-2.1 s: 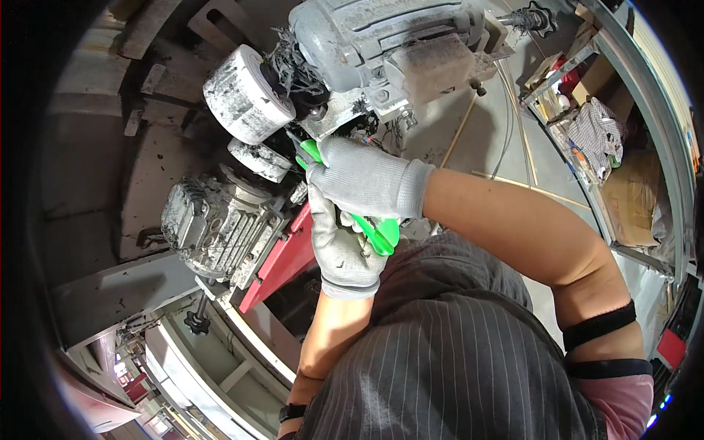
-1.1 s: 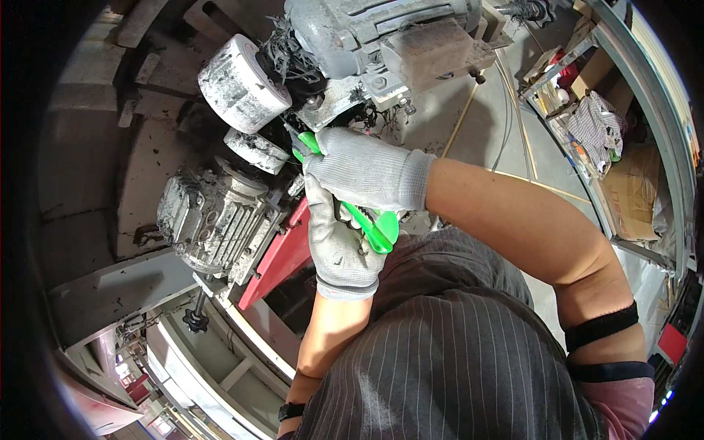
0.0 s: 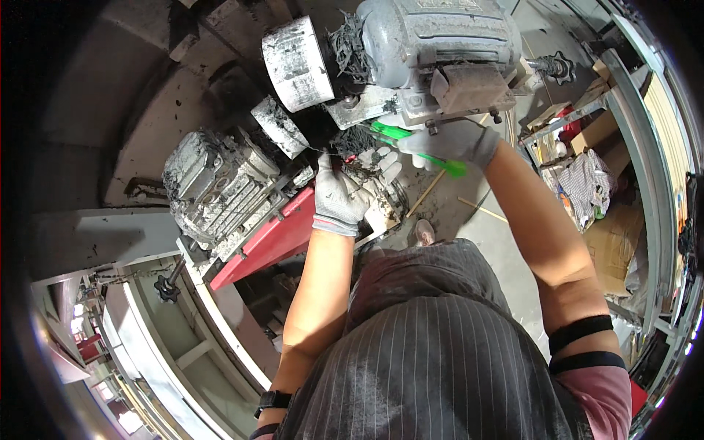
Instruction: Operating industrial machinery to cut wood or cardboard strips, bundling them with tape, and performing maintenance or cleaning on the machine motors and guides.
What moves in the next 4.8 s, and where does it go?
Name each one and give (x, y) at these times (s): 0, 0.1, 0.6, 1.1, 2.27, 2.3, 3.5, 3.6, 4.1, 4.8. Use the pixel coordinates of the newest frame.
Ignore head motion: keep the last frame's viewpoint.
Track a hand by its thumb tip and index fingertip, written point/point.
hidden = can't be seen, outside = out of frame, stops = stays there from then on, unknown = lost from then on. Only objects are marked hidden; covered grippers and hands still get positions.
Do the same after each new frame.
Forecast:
green utility knife: (416, 148) (424, 149) (466, 198) (447, 178) outside outside hidden hidden hidden hidden
tangled clump of dark shavings: (352, 142) (347, 143) (320, 244) (288, 300) hidden hidden hidden hidden hidden hidden
left hand: (320, 148)/(370, 137) (319, 145)/(370, 132) (308, 266)/(315, 255) (303, 311)/(305, 301) (324, 395)/(315, 361) (338, 404)/(326, 369) (554, 400)/(554, 399) (563, 387)/(563, 385) (544, 425)/(545, 421) outside
right hand: (410, 151)/(416, 152) (414, 158)/(405, 149) (475, 199)/(449, 188) (453, 189)/(432, 165) unknown

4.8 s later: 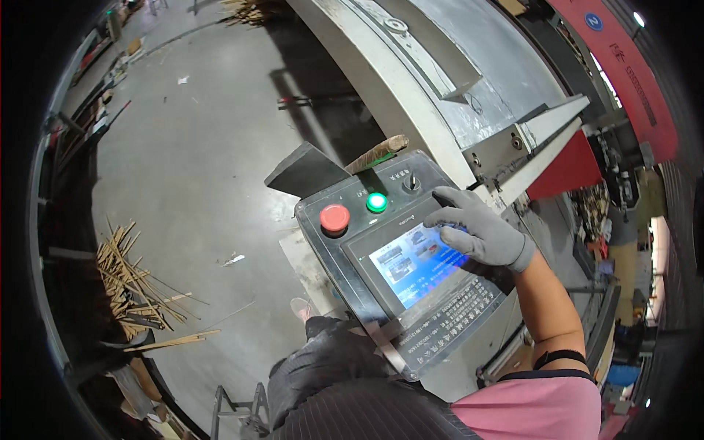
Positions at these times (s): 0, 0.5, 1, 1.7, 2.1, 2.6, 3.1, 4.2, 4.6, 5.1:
left hand: (256, 417)/(253, 414) (185, 334)/(186, 330) (179, 320)/(181, 316) (140, 234)/(144, 232) (116, 182)/(120, 186) (117, 132)/(120, 136) (123, 59)/(124, 62) (137, 20)/(138, 25) (138, 21)/(141, 23) (126, 25)/(129, 25)
right hand: (447, 233)/(435, 221) (458, 199)/(441, 203) (455, 206)/(445, 214) (187, 77)/(193, 81) (199, 78)/(204, 82) (162, 48)/(167, 51) (192, 33)/(194, 33) outside outside (104, 30)/(105, 29)

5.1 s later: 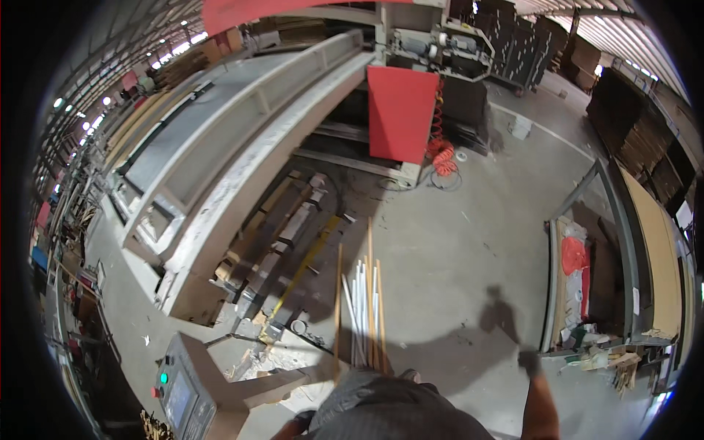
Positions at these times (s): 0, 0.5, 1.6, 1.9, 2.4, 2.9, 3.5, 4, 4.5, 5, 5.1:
yellow utility knife: hidden (450, 19) (425, 11) (403, 14) (404, 15) (409, 17) (408, 17) (407, 19) (408, 19) (421, 45) (427, 54)
left hand: (313, 419)/(312, 422) (325, 274)/(324, 275) (404, 93)/(409, 95) (431, 39)/(437, 41) (433, 35)/(438, 35) (435, 38)/(442, 38) (433, 38)/(440, 38) (434, 39)/(441, 39) (435, 38)/(443, 39) (428, 67)/(433, 71) (429, 72)/(434, 76)
right hand: (507, 350)/(507, 353) (492, 128)/(491, 131) (454, 31)/(456, 27) (430, 33)/(430, 32) (433, 31)/(433, 30) (435, 33)/(434, 31) (434, 33)/(433, 32) (434, 33)/(433, 33) (435, 33)/(434, 32) (430, 65)/(428, 66) (430, 69)/(428, 72)

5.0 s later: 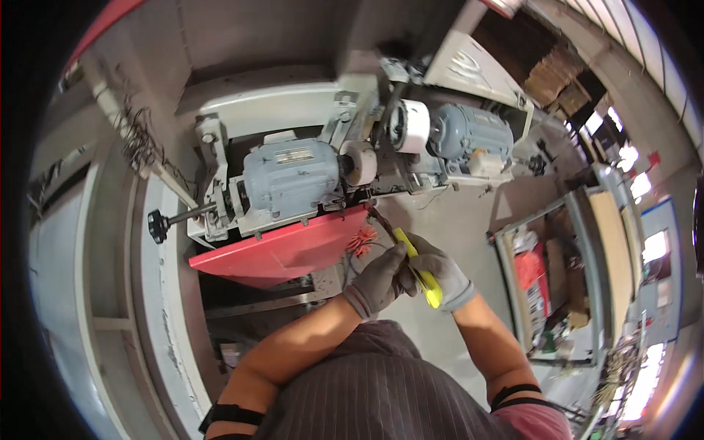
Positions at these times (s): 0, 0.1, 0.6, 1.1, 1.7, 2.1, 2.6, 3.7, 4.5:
yellow utility knife: (411, 255) (407, 248) (374, 219) (379, 220) (376, 221) (377, 220) (375, 221) (419, 275) (323, 371)
left hand: (399, 240)/(419, 252) (393, 233)/(411, 247) (370, 212)/(384, 205) (381, 211)/(392, 203) (376, 208)/(391, 207) (375, 206)/(391, 206) (380, 209)/(393, 206) (347, 317)/(353, 308) outside
right hand: (417, 258)/(398, 236) (405, 243)/(391, 231) (377, 204)/(370, 206) (375, 202)/(368, 214) (373, 202)/(368, 214) (376, 198)/(368, 215) (370, 202)/(364, 213) (416, 268)/(412, 274) (322, 375)/(322, 371)

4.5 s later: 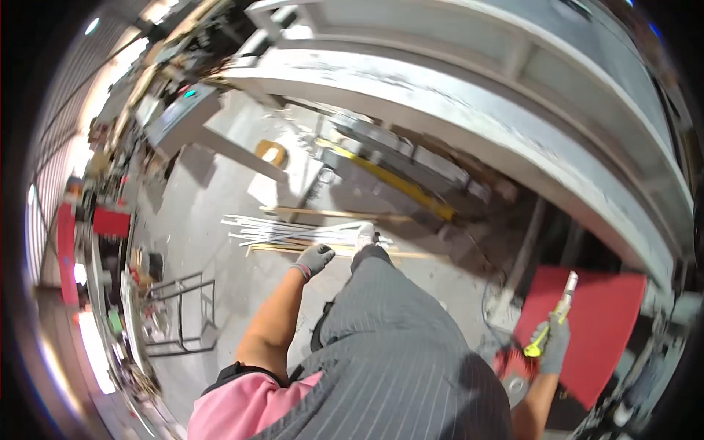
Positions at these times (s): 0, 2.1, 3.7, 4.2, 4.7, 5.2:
yellow utility knife: (553, 319) (392, 237) outside outside hidden hidden
left hand: (332, 253)/(329, 252) (293, 155)/(302, 144) outside outside outside unknown
right hand: (553, 316)/(552, 317) (389, 241)/(393, 237) outside outside unknown

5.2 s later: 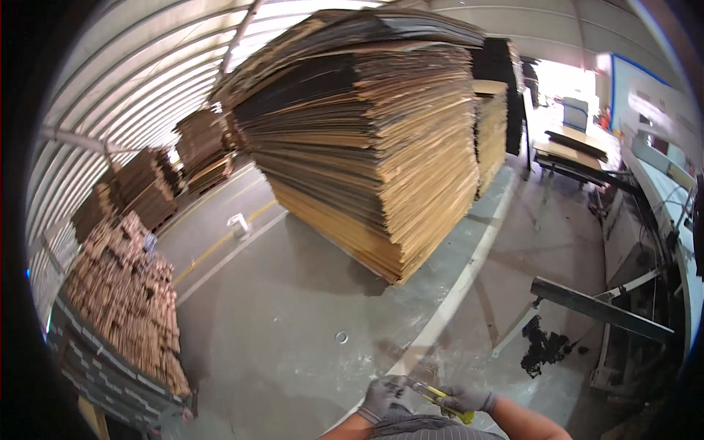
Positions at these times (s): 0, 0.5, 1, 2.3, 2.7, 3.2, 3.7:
yellow utility knife: (442, 400) (490, 270) (530, 222) (686, 254) (688, 250) (687, 254) (689, 243)
left hand: (402, 382)/(406, 385) (487, 241)/(490, 252) (528, 210)/(529, 219) (659, 209)/(660, 208) (659, 207)/(660, 206) (659, 207)/(661, 205) (653, 196)/(653, 198)
right hand: (439, 403)/(434, 403) (485, 268)/(481, 273) (532, 227)/(533, 221) (685, 252)/(688, 255) (686, 249)/(685, 253) (685, 254)/(684, 255) (683, 243)/(684, 245)

